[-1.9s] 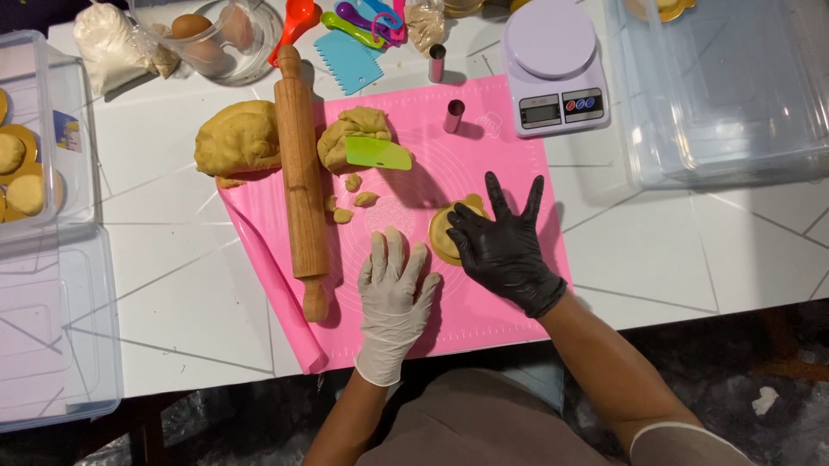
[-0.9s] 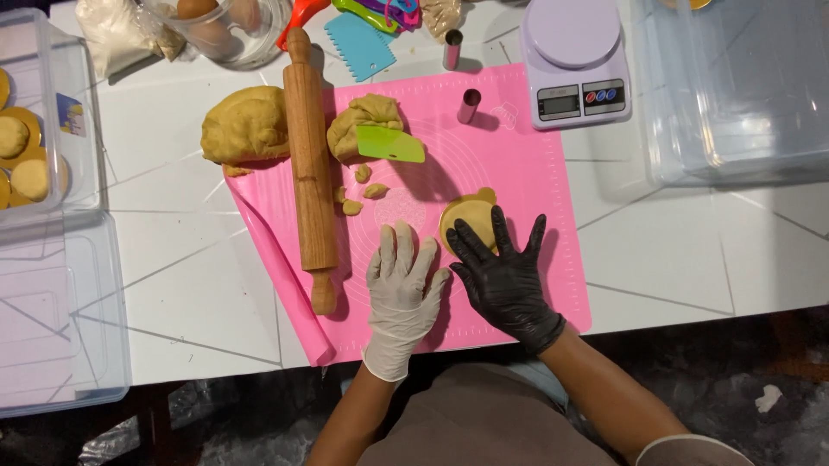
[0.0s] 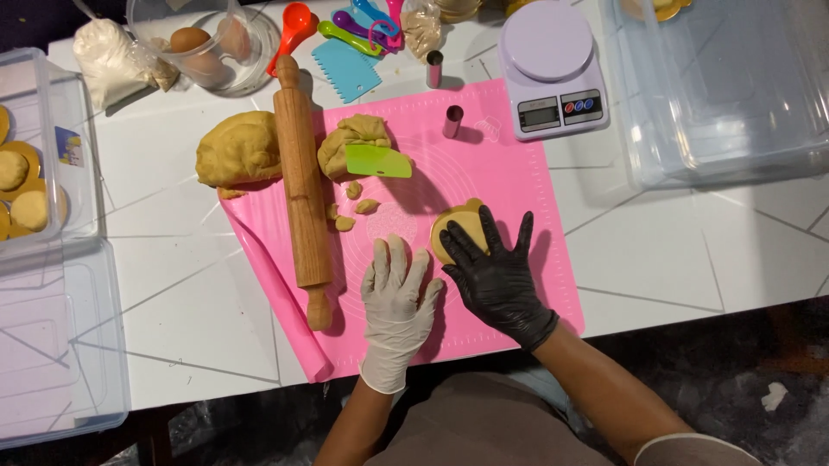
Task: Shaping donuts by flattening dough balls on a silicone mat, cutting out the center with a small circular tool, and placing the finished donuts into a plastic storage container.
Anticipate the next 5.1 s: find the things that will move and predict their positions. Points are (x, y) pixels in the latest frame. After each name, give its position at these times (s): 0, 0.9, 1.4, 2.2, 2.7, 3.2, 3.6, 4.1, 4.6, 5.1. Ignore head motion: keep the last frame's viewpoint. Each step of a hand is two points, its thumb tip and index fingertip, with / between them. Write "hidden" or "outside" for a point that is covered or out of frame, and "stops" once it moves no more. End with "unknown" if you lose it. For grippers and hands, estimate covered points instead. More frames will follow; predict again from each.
right hand: (446, 261)/(442, 234) (468, 259)/(458, 232) (475, 253)/(464, 226) (501, 255)/(487, 217) (495, 261)/(487, 224) (484, 268)/(489, 230) (483, 266)/(489, 229) (483, 263)/(490, 228) (501, 245)/(490, 221) (478, 268)/(487, 227)

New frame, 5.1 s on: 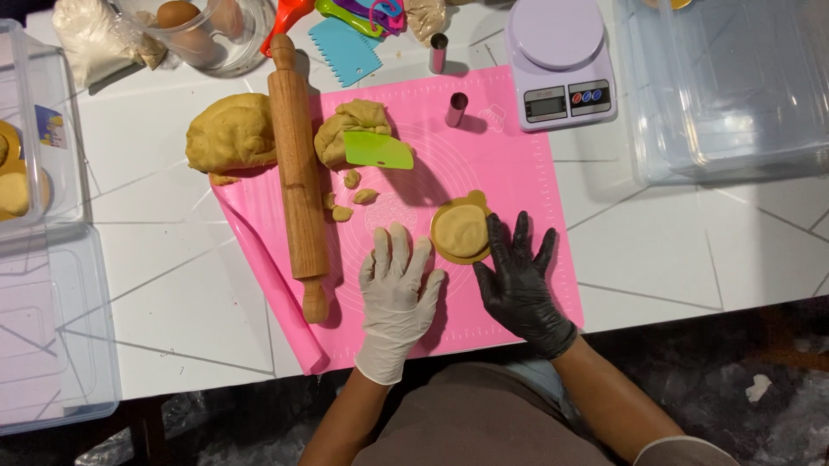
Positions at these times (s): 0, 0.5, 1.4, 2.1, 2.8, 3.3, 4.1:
right hand: (478, 263)/(489, 222) (484, 241)/(477, 198) (447, 254)/(439, 219) (447, 274)/(435, 238) (446, 271)/(436, 236) (472, 271)/(466, 233) (488, 169)/(484, 149)

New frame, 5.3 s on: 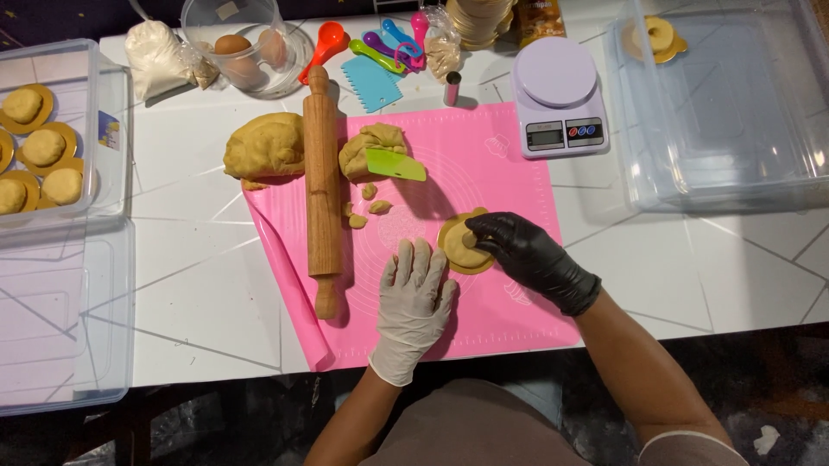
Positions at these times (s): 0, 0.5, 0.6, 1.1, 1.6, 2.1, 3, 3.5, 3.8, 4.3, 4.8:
small metal tube cutter: (470, 238) (470, 239) (469, 239) (468, 240) (466, 241) (468, 242) (467, 243) (467, 241) (473, 235) (450, 217) (439, 213)
left hand: (456, 278)/(442, 249) (455, 280)/(442, 249) (456, 280)/(442, 250) (455, 278)/(442, 249) (455, 280)/(441, 249) (456, 280)/(441, 248) (455, 280)/(441, 249) (456, 280)/(442, 248) (457, 279)/(442, 248) (454, 248)/(418, 202) (441, 227)/(425, 199)
right hand: (474, 244)/(469, 225) (475, 247)/(471, 228) (474, 247)/(471, 228) (478, 250)/(468, 234) (480, 250)/(468, 237) (478, 254)/(468, 238) (480, 250)/(474, 233) (469, 246)/(476, 237) (473, 226)/(482, 216) (461, 213)/(459, 191) (447, 213)/(448, 228)

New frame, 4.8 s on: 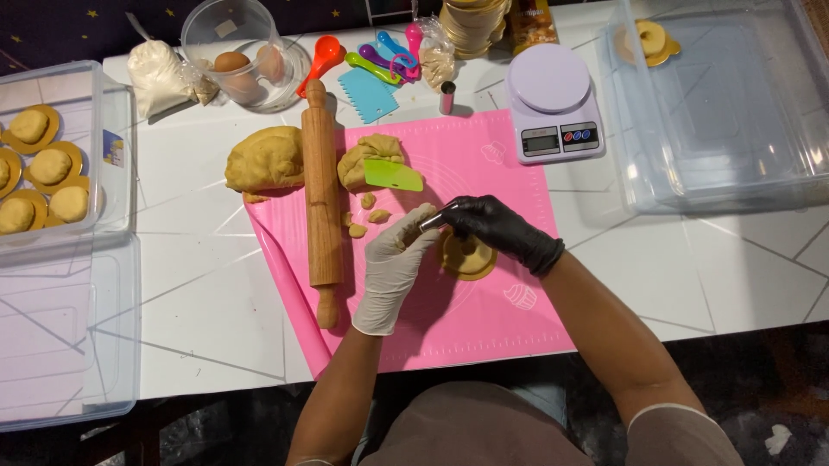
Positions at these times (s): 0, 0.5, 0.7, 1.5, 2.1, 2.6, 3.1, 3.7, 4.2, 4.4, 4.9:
dough round on gold base: (468, 254) (468, 254) (468, 254) (467, 249) (470, 255) (488, 226) (505, 204) (640, 88) (728, 40) (732, 43) (722, 39)
small metal tube cutter: (437, 219) (450, 188) (478, 153) (468, 152) stops
left hand: (438, 232)/(422, 206) (424, 222)/(408, 199) (405, 224)/(397, 209) (449, 283)/(427, 251) (452, 279)/(433, 250) (423, 259)/(416, 237) (422, 259)/(417, 238) (418, 258)/(416, 240) (414, 249)/(415, 236) (413, 246)/(415, 232) (413, 240)/(414, 228)
right hand: (444, 218)/(446, 233) (444, 185)/(445, 187) (462, 163)/(478, 148) (498, 226)/(480, 214) (491, 222)/(486, 218) (521, 212)/(516, 197) (543, 197)/(542, 181) (673, 94)/(677, 87) (747, 76)/(758, 72) (743, 107)/(750, 84) unknown

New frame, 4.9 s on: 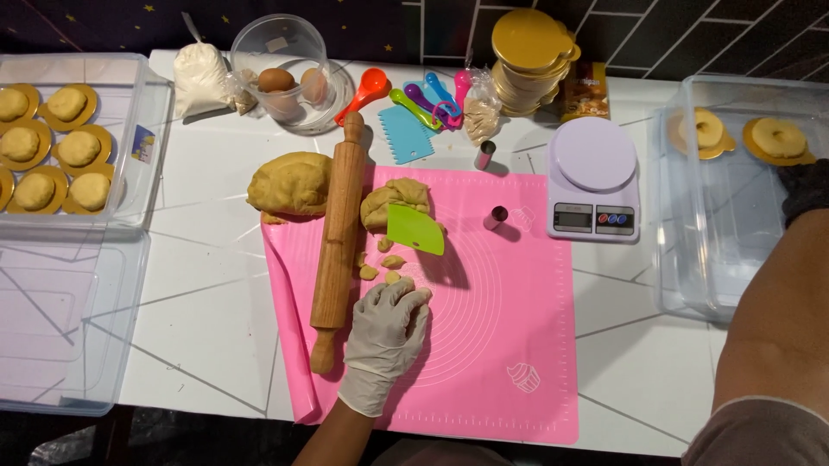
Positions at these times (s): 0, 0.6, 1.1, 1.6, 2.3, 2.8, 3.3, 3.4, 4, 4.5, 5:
green dough scraper: (416, 229) (416, 229) (406, 224) (446, 199) (414, 202) (409, 213) (413, 212) (421, 200) (424, 197) (417, 215) (420, 223)
left hand: (421, 305)/(425, 294) (422, 317)/(425, 306) (428, 326)/(423, 302) (425, 322)/(422, 305) (425, 324)/(422, 310) (423, 325)/(419, 306) (422, 322)/(419, 312) (422, 322)/(420, 310) (422, 319)/(421, 306) (419, 325)/(417, 317) (423, 320)/(423, 307)

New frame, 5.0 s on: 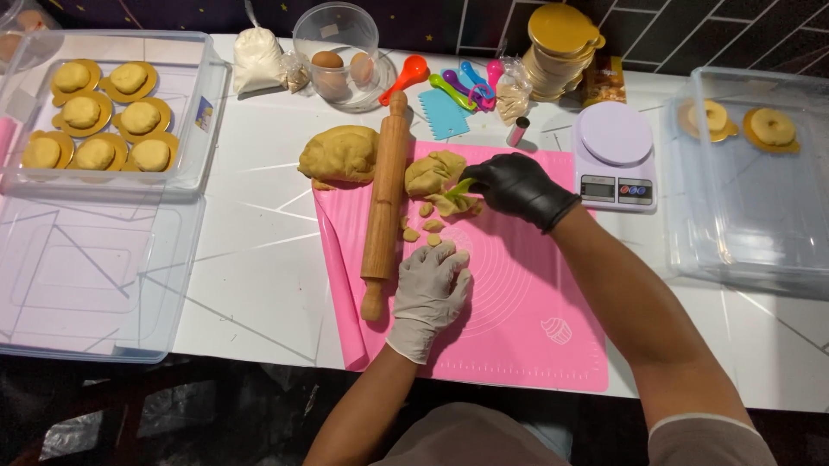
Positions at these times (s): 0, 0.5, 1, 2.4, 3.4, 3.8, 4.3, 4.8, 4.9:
green dough scraper: (460, 189) (449, 186) (468, 202) (460, 159) stops
ragged chunk of dough: (451, 205) (457, 206) (464, 240) (451, 244) (442, 253) (449, 256) (487, 251) (465, 253) (464, 252)
left hand: (467, 271)/(467, 258) (466, 271)/(466, 259) (466, 272)/(466, 269) (460, 277)/(453, 269) (452, 275)/(450, 279) (445, 276)/(445, 280) (449, 280)/(448, 279) stops
right hand: (471, 190)/(464, 181) (453, 190)/(448, 176) (480, 205)/(469, 195) (455, 258)/(447, 240) (438, 269)/(438, 248) (444, 271)/(441, 245) (478, 273)/(467, 250) (458, 266)/(470, 251) (459, 264)/(470, 251)

